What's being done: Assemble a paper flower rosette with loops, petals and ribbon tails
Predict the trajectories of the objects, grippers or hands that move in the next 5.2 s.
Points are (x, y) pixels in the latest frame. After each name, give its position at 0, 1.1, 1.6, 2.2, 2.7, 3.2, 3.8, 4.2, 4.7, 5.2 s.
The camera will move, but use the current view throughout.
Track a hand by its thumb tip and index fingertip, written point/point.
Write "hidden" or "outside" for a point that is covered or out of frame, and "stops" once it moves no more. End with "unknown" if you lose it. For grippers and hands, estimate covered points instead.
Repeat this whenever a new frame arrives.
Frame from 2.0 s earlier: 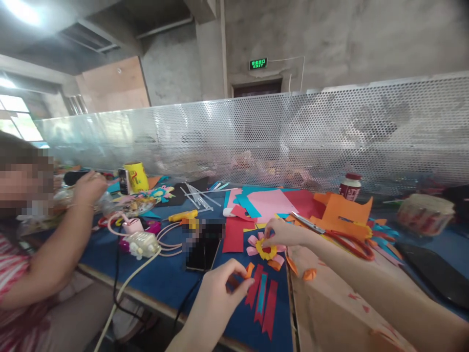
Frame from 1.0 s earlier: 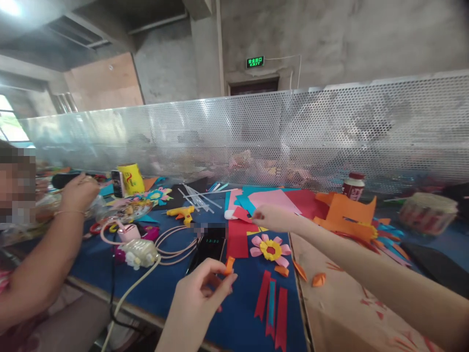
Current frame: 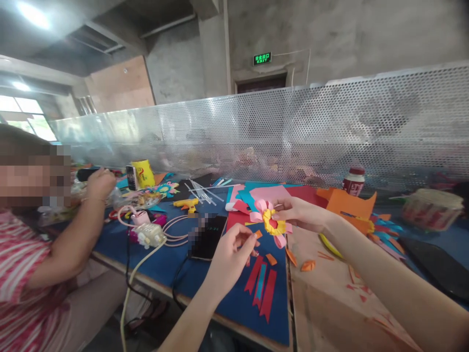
pink and yellow paper flower: (273, 223) (270, 233) (269, 235) (269, 235) (269, 233) (269, 237) (265, 236) stops
orange paper loop: (258, 235) (255, 238) (258, 244) (257, 242) (254, 242) (257, 246) stops
left hand: (257, 235)/(254, 240) (260, 241)/(254, 230) (260, 242)/(258, 234) (263, 243)/(258, 236) (248, 231)/(253, 237) (251, 237)/(245, 238) (256, 230)/(260, 234) (251, 234)/(262, 240) (254, 238)/(258, 246) (245, 222)/(254, 224)
right hand: (273, 220)/(271, 213) (269, 228)/(268, 217) (268, 231)/(268, 219) (266, 231)/(266, 218) (267, 229)/(267, 219) (267, 234)/(267, 222) (262, 236)/(261, 227) (273, 233)/(266, 240) (273, 242)/(266, 243) (271, 251)/(276, 251)

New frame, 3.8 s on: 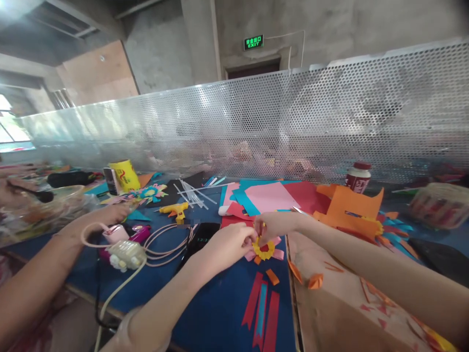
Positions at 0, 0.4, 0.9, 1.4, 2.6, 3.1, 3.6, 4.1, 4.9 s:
orange paper loop: (273, 277) (273, 277) (273, 277) (273, 277) hidden (273, 277) (268, 247) (273, 255) (275, 263)
yellow hot glue gun: (176, 209) (176, 209) (176, 209) (176, 209) (335, 256) (352, 232) (325, 227) (328, 247) (323, 251)
left hand: (253, 245)/(259, 249) (248, 248)/(261, 253) (251, 252)/(256, 261) (240, 232)/(251, 233) (310, 299)/(299, 309) (275, 278)/(285, 292) (275, 247)/(273, 248) (277, 254)/(271, 256) (274, 253)/(286, 261)
right hand: (261, 248)/(259, 237) (272, 244)/(265, 253) (273, 254)/(265, 255) (271, 270)/(277, 268) (342, 281)/(319, 272) (359, 250)/(341, 247) (333, 240)/(324, 252) (333, 260)/(323, 270) (329, 264)/(312, 279)

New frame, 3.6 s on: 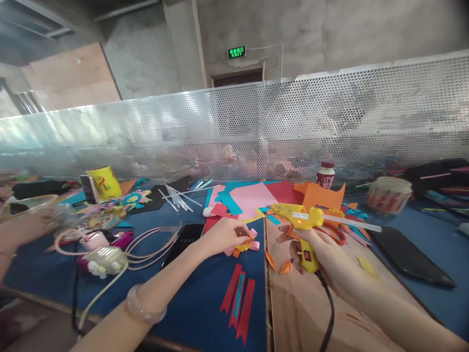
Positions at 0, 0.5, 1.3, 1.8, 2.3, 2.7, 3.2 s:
orange paper loop: (248, 242) (252, 248) (255, 256) (252, 243) (250, 241) (264, 264) (268, 272)
yellow hot glue gun: (300, 220) (301, 236) (300, 242) (302, 249) (301, 252) (300, 253) (297, 251)
left hand: (251, 240)/(251, 241) (253, 245)/(250, 248) (252, 246)/(263, 252) (244, 244)/(256, 242) (243, 244)/(254, 244) (259, 270)/(267, 267) (262, 276)/(270, 271)
right hand: (294, 226)/(287, 237) (293, 243)/(288, 253) (291, 247)/(280, 262) (284, 259)/(298, 283) (283, 262)/(289, 279) (275, 262)/(277, 263) (275, 266)/(276, 262)

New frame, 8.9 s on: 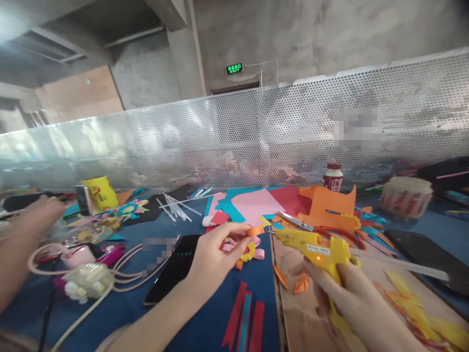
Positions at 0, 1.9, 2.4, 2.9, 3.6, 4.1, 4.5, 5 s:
pink and yellow paper flower: (245, 251) (245, 251) (245, 251) (245, 251) (245, 251) (245, 251) (246, 244) (290, 226)
orange paper loop: (239, 265) (239, 265) (239, 265) (239, 265) (239, 265) (240, 265) (242, 259) (291, 245)
orange paper loop: (256, 231) (258, 271) (244, 271) (272, 277) (298, 304) (317, 298) (309, 266) (322, 250)
yellow hot glue gun: (319, 252) (153, 227) stops
left hand: (249, 240)/(250, 234) (262, 285)/(250, 277) (255, 266)/(247, 263) (273, 283)/(268, 290) (304, 325)/(302, 339) (248, 245)/(240, 244) (249, 240)/(242, 235) (289, 219)/(285, 213)

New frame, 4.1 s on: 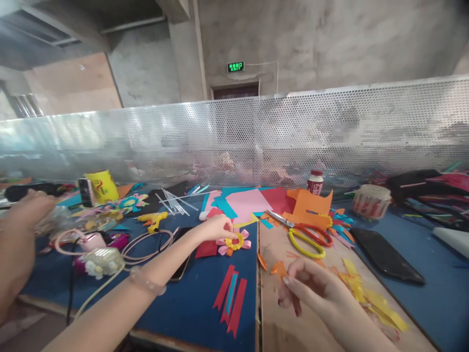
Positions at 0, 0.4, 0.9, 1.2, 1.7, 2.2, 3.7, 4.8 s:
pink and yellow paper flower: (234, 241) (236, 235) (272, 221) (278, 230) (280, 235) (282, 237) (281, 236) (283, 241)
orange paper loop: (229, 251) (232, 247) (271, 236) (278, 247) (279, 252) (283, 254) (284, 253) (282, 257)
orange paper loop: (280, 269) (280, 250) (292, 239) (292, 243) (293, 246) (294, 248) (296, 246) (296, 251)
left hand: (237, 236)/(231, 235) (238, 232)/(233, 228) (270, 216)/(269, 211) (275, 225)/(271, 218) (276, 230)/(274, 221) (278, 230)/(274, 224) (279, 230)/(274, 223) (281, 236)/(277, 227)
right hand: (285, 274)/(290, 288) (283, 254)/(290, 264) (296, 241)/(298, 249) (297, 245)/(299, 251) (297, 246)/(298, 254) (298, 247)/(299, 254) (301, 244)/(300, 243) (301, 249)/(294, 233)

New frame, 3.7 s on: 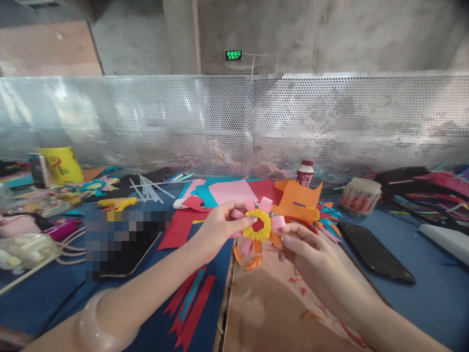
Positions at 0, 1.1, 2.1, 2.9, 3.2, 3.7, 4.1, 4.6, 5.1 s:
pink and yellow paper flower: (257, 225) (260, 231) (279, 255) (279, 256) (279, 256) (280, 257) (281, 260) stops
orange paper loop: (257, 246) (256, 251) (274, 233) (274, 235) (275, 236) (276, 237) (277, 239) stops
orange paper loop: (275, 239) (275, 245) (295, 239) (297, 238) (296, 239) (295, 242) (296, 244) stops
left hand: (257, 219)/(253, 211) (258, 226)/(255, 215) (270, 290)/(279, 293) (268, 288)/(281, 293) (270, 292)/(282, 297) (271, 294)/(280, 296) (273, 299)/(280, 299) (274, 300)/(282, 301) (274, 300)/(282, 302)
right hand: (281, 236)/(281, 235) (280, 241)/(274, 223) (290, 240)/(280, 236) (291, 239)/(294, 244) (291, 239)/(295, 244) (288, 244)/(286, 248) (287, 251)/(285, 254) (286, 256)/(285, 258) (289, 252)/(290, 256)

